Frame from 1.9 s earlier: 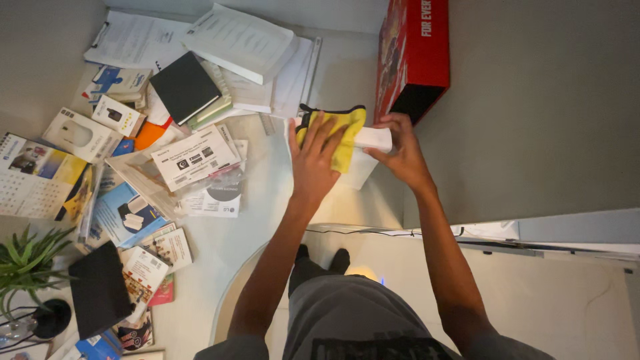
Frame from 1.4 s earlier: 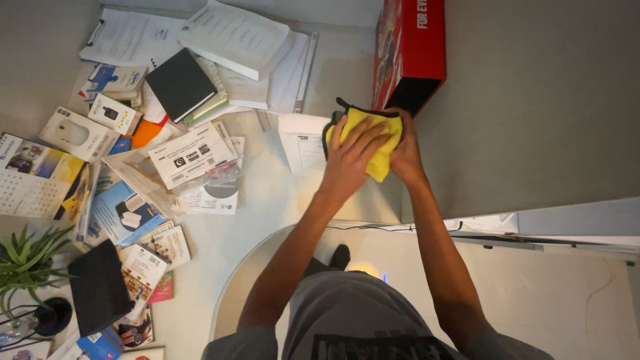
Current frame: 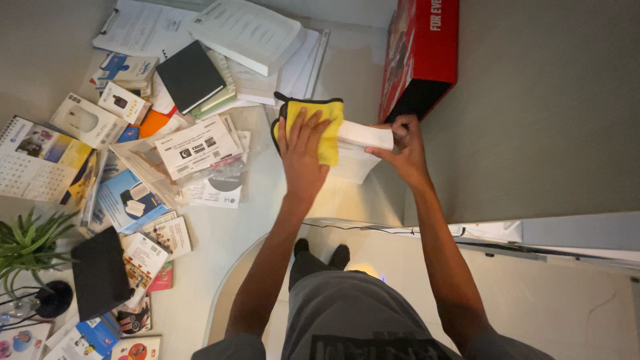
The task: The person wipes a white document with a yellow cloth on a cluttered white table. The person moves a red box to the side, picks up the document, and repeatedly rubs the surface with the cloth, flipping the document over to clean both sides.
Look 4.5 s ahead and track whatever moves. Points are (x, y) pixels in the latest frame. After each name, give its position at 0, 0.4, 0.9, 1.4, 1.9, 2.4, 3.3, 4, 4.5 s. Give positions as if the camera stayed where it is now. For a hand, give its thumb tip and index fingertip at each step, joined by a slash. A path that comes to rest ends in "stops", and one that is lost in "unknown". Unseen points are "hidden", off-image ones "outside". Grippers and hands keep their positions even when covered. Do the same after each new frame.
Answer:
yellow cloth with black trim: (310, 130) (366, 143) (334, 134) (309, 128) (306, 108) (306, 106) (315, 98) (310, 164) (312, 139)
thick white printed document: (345, 150) (331, 146) (360, 154) (353, 149) (337, 141) (328, 149) (323, 150) (325, 143) (325, 143)
left hand: (322, 152)/(328, 119) (383, 170)/(391, 136) (336, 147)/(351, 125) (319, 139)/(309, 116) (311, 114)/(304, 96) (310, 106)/(304, 96) (305, 115)/(313, 89) (312, 193)/(322, 162) (330, 162)/(324, 132)
right hand: (369, 149)/(393, 127) (380, 144)/(398, 130) (384, 158)/(402, 125) (376, 158)/(384, 145) (367, 148)/(376, 142) (353, 134)/(370, 130) (345, 141)/(346, 125) (336, 163)/(340, 144) (344, 173)/(344, 155)

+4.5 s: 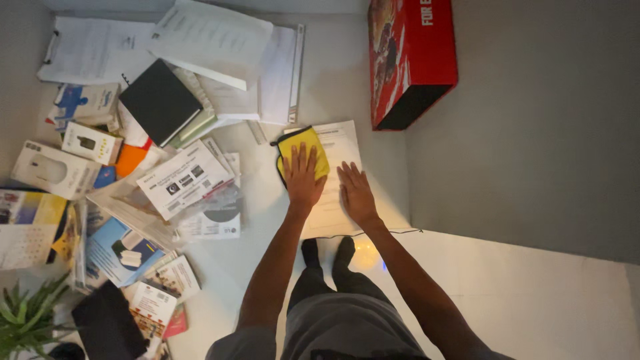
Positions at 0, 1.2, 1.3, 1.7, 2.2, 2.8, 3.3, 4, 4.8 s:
yellow cloth with black trim: (302, 156) (305, 130) (311, 130) (302, 126) (316, 128) (317, 127) (311, 129) (302, 127) (323, 123)
left hand: (326, 177)/(313, 147) (317, 141)/(312, 121) (324, 141)/(321, 121) (314, 138)/(311, 117) (326, 142)/(328, 120) (331, 142)/(332, 119) (324, 144)/(324, 121) (315, 139)/(314, 116) (336, 139)/(336, 115)
right hand: (343, 187)/(339, 168) (338, 165)/(340, 145) (336, 161)/(341, 140) (338, 157)/(345, 135) (341, 157)/(350, 136) (338, 158)/(347, 136) (334, 160)/(336, 146) (335, 158)/(335, 141) (338, 159)/(343, 143)

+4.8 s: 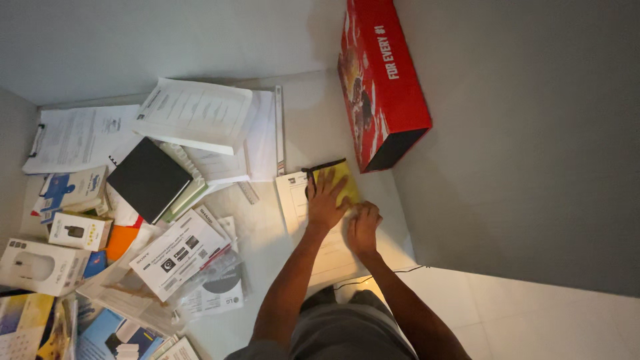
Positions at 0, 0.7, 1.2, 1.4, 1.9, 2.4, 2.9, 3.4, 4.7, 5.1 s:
yellow cloth with black trim: (333, 186) (327, 214) (322, 254) (323, 271) (319, 265) (317, 225) (314, 187) (328, 179) (348, 242) (348, 245)
left hand: (348, 200)/(345, 176) (343, 225)/(337, 204) (339, 263)/(329, 243) (341, 278)/(330, 258) (339, 272)/(328, 252) (339, 236)/(324, 213) (335, 197)/(317, 174) (344, 189)/(335, 166) (361, 249)/(355, 227) (362, 254)/(355, 233)
right hand: (353, 220)/(356, 204) (360, 237)/(360, 226) (356, 262)/(364, 237) (354, 263)/(363, 237) (352, 258)/(362, 231) (343, 226)/(336, 207) (336, 197)/(331, 174) (345, 191)/(342, 167) (367, 245)/(362, 225) (366, 250)/(361, 229)

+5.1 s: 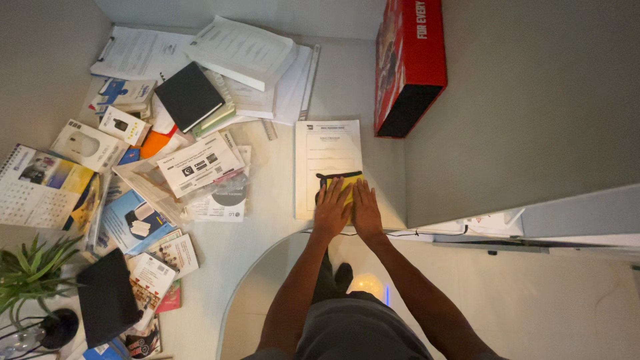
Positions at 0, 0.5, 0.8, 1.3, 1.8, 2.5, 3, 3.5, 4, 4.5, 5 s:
yellow cloth with black trim: (340, 194) (330, 195) (331, 190) (333, 160) (333, 134) (317, 132) (310, 156) (309, 186) (311, 199) (316, 194) (323, 160)
left hand: (351, 204)/(350, 183) (338, 203)/(338, 183) (338, 196)/(338, 176) (339, 167)/(340, 150) (339, 139)/(340, 123) (325, 137)/(325, 120) (316, 161)/(314, 144) (316, 191)/(313, 172) (322, 207)/(316, 186) (329, 202)/(324, 181) (336, 168)/(331, 148)
right hand: (355, 205)/(356, 184) (341, 203)/(344, 183) (340, 195)/(344, 175) (341, 169)/(347, 148) (340, 146)/(347, 125) (327, 140)/(331, 120) (319, 164)/(320, 144) (318, 192)/(318, 172) (324, 205)/(321, 185) (332, 202)/(332, 181) (338, 169)/(340, 149)

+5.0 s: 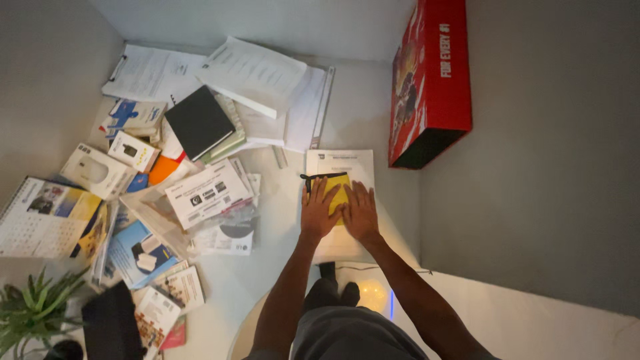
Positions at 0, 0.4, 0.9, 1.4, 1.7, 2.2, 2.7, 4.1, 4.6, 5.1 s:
yellow cloth with black trim: (329, 197) (329, 167) (335, 154) (347, 157) (351, 168) (347, 204) (349, 231) (329, 218) (327, 191) (323, 159)
left hand: (343, 206)/(337, 184) (338, 173)/(339, 155) (342, 157)/(345, 141) (354, 161)/(359, 145) (357, 176)/(362, 159) (356, 210)/(360, 192) (358, 236)/(360, 218) (337, 221)/(337, 204) (334, 195)/(333, 179) (330, 162)/(330, 148)
right hand: (345, 205)/(347, 185) (345, 177)/(350, 157) (347, 167)/(351, 145) (360, 169)/(365, 149) (363, 184)/(369, 162) (362, 216)/(368, 195) (364, 242)/(368, 220) (339, 221)/(341, 200) (335, 196)/(339, 175) (333, 164)/(336, 145)

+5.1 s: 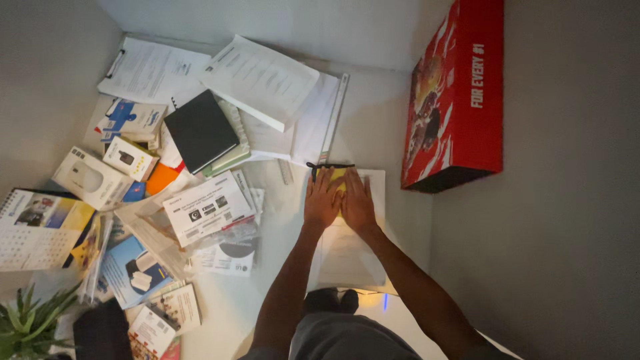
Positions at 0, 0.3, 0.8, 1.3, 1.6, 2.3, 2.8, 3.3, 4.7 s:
yellow cloth with black trim: (333, 188) (330, 175) (343, 177) (359, 201) (357, 220) (353, 258) (336, 259) (327, 229) (356, 219)
left hand: (340, 192)/(341, 176) (340, 176)/(341, 162) (353, 183)/(355, 166) (368, 208)/(370, 192) (367, 228)/(371, 212) (361, 266)/(365, 247) (344, 266)/(345, 248) (333, 235)/(334, 218) (364, 229)/(366, 211)
right hand: (343, 194)/(348, 173) (339, 179)/(346, 160) (355, 185)/(361, 165) (368, 211)/(378, 192) (368, 230)/(378, 210) (363, 264)/(371, 242) (346, 267)/(352, 243) (336, 237)/(341, 215) (364, 231)/(375, 212)

